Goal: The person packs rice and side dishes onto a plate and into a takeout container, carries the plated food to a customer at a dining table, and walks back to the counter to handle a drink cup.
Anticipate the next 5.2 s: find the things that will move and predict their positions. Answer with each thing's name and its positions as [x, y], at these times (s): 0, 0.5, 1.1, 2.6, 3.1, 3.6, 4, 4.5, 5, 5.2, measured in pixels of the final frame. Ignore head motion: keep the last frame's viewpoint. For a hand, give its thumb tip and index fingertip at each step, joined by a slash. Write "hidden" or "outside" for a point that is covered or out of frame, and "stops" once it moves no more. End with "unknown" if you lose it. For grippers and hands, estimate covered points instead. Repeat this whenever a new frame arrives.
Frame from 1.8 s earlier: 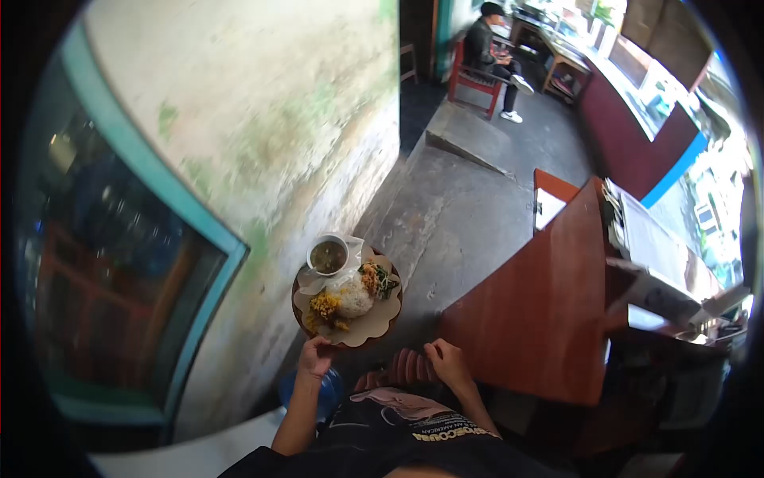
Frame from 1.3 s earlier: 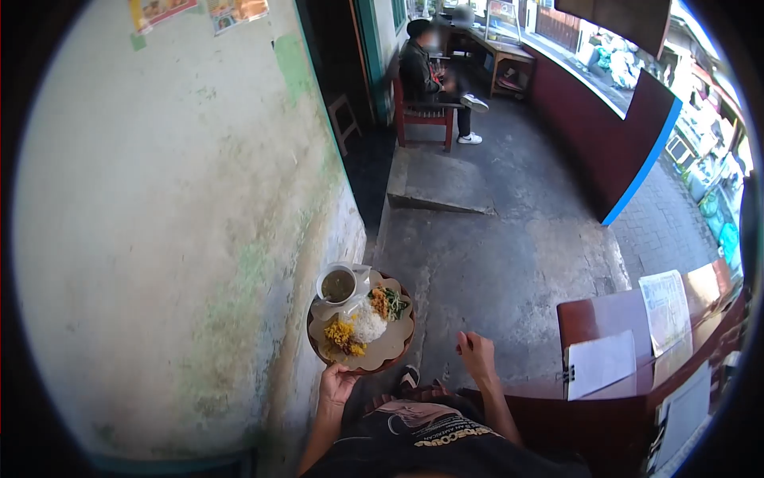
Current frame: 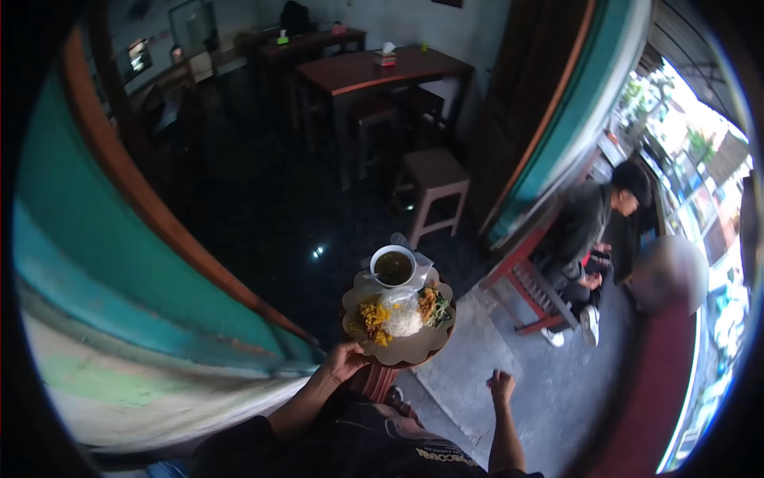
woven plate of rice and side dishes with soup bowl: [399, 318] [339, 195] [281, 101] [228, 51] [229, 44] [235, 38] [245, 33] [262, 34] [278, 35] [284, 36]
left hand: [359, 349]/[369, 341] [325, 242]/[332, 235] [275, 138]/[277, 134] [226, 61]/[227, 62] [225, 51]/[226, 52] [231, 44]/[232, 45] [240, 40]/[242, 40] [256, 39]/[258, 40] [273, 39]/[275, 40] [278, 39]/[280, 41]
right hand: [497, 371]/[491, 382] [420, 244]/[423, 252] [399, 182]/[403, 189] [247, 56]/[247, 58] [241, 45]/[240, 48] [244, 39]/[244, 41] [252, 35]/[252, 37] [267, 37]/[268, 38] [281, 38]/[281, 40] [286, 40]/[286, 42]

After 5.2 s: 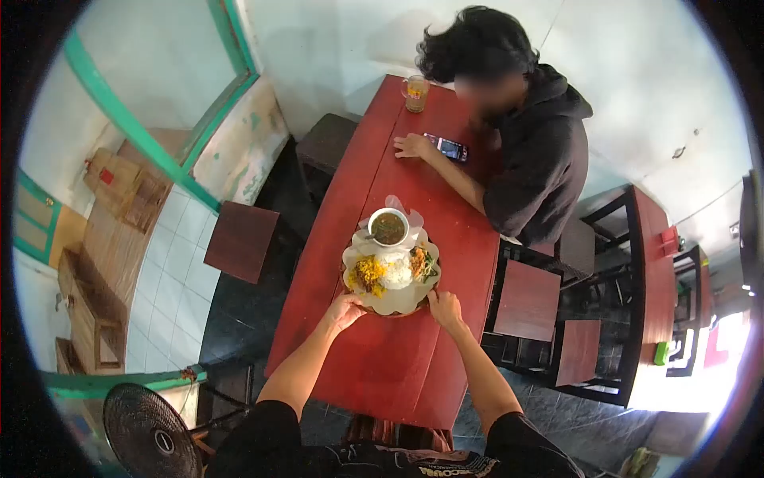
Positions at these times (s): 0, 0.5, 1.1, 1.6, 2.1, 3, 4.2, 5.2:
woven plate of rice and side dishes with soup bowl: [392, 270] [408, 224] [407, 214] [411, 211] [420, 221] hidden hidden hidden
left hand: [361, 300]/[369, 286] [378, 252]/[384, 245] [381, 238]/[383, 241] [381, 232]/[376, 251] [363, 305]/[366, 314] [567, 443]/[559, 441] [700, 394]/[699, 394] unknown
right hand: [430, 292]/[432, 298] [441, 247]/[444, 257] [439, 236]/[443, 245] [443, 230]/[447, 241] [497, 341]/[489, 348] outside [672, 437]/[669, 438] [708, 380]/[707, 380]

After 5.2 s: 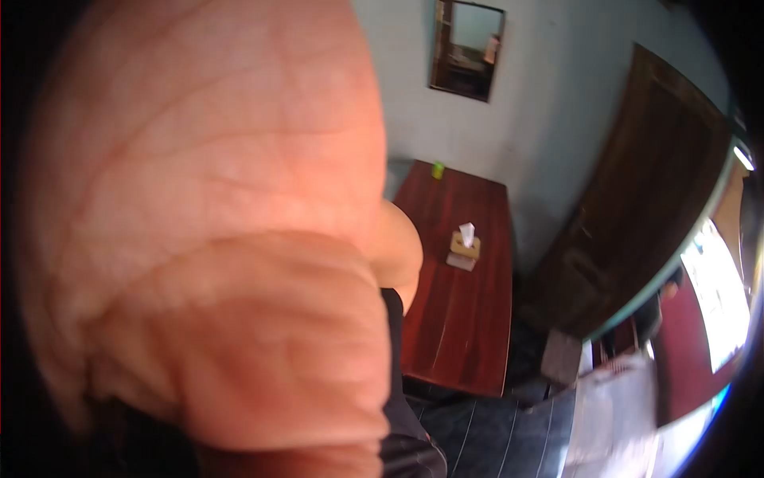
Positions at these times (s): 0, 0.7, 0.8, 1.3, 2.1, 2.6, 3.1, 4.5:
right hand: [521, 446]/[517, 447] [618, 450]/[614, 455] [626, 472]/[622, 476] unknown

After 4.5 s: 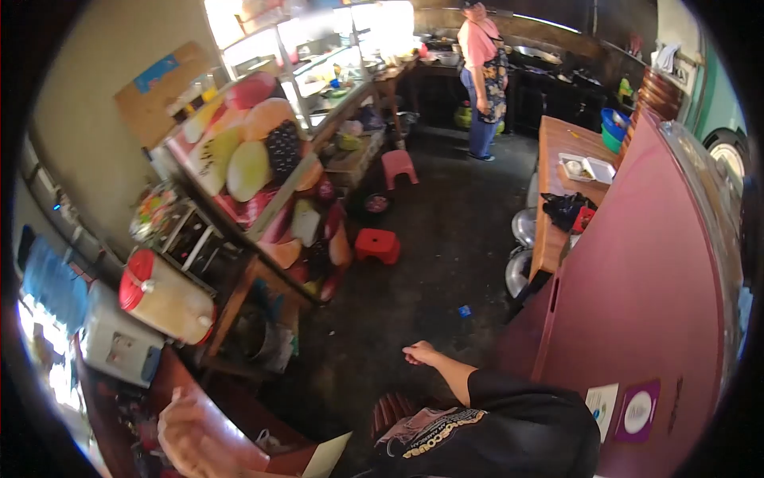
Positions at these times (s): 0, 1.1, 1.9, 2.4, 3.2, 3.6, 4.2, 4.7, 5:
left hand: [182, 441]/[189, 418] [461, 139]/[461, 140] [485, 125]/[484, 128] [469, 158]/[468, 161] [483, 150]/[483, 153] [492, 111]/[493, 112] [487, 92]/[488, 94] [475, 86]/[474, 88] [485, 89]/[484, 92]
right hand: [403, 349]/[406, 358] [498, 221]/[496, 222] [513, 191]/[511, 194] [550, 172]/[550, 176] [570, 171]/[571, 176] [570, 119]/[573, 119] [512, 35]/[509, 28] stops

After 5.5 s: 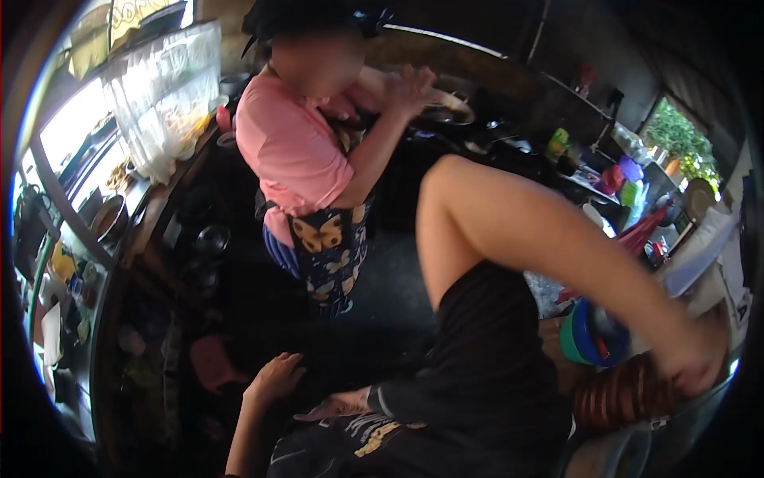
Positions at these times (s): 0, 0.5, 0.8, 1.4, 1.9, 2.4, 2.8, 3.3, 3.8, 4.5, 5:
small piece of fried food: hidden hidden hidden hidden hidden [453, 370] [413, 390] [494, 462] [533, 459] hidden hidden
left hand: [302, 372]/[299, 358] [301, 409]/[295, 398] [299, 451]/[295, 446] [355, 477]/[330, 470] [351, 463]/[330, 456] [351, 458]/[334, 452] [350, 465]/[335, 461] [307, 448]/[307, 447] [357, 439]/[360, 436] [298, 447]/[302, 428] [185, 336]/[193, 322]
right hand: [662, 110]/[650, 99] [638, 241]/[620, 252] [310, 305]/[308, 324] [425, 393]/[425, 392] [442, 366]/[444, 368] [450, 368]/[454, 366] [422, 390]/[415, 390] [496, 463]/[494, 463] [552, 454]/[551, 447] [435, 398]/[437, 388] [292, 356]/[292, 346]

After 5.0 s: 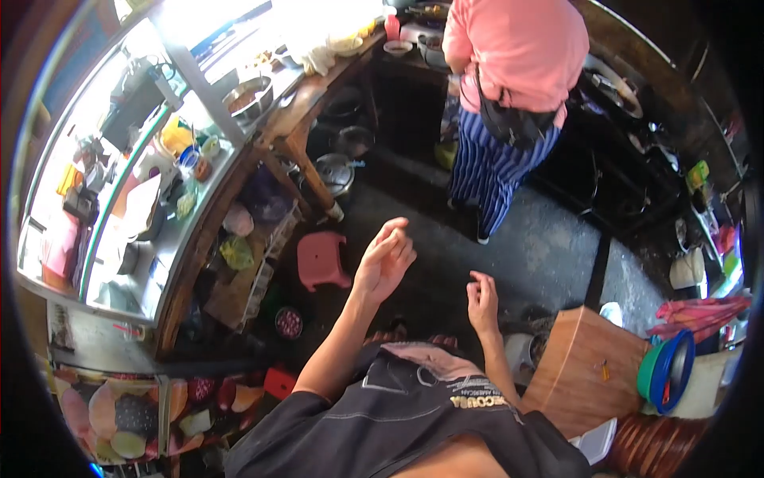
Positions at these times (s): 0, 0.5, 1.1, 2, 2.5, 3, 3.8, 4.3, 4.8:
left hand: [392, 237]/[405, 222] [349, 220]/[343, 209] [360, 207]/[353, 199] [357, 176]/[349, 176] [328, 184]/[326, 187] [298, 175]/[298, 181] [275, 115]/[276, 120] unknown
right hand: [472, 284]/[474, 274] [435, 237]/[436, 230] [398, 202]/[394, 198] [402, 186]/[401, 186] [367, 176]/[368, 177] [321, 128]/[320, 130] unknown

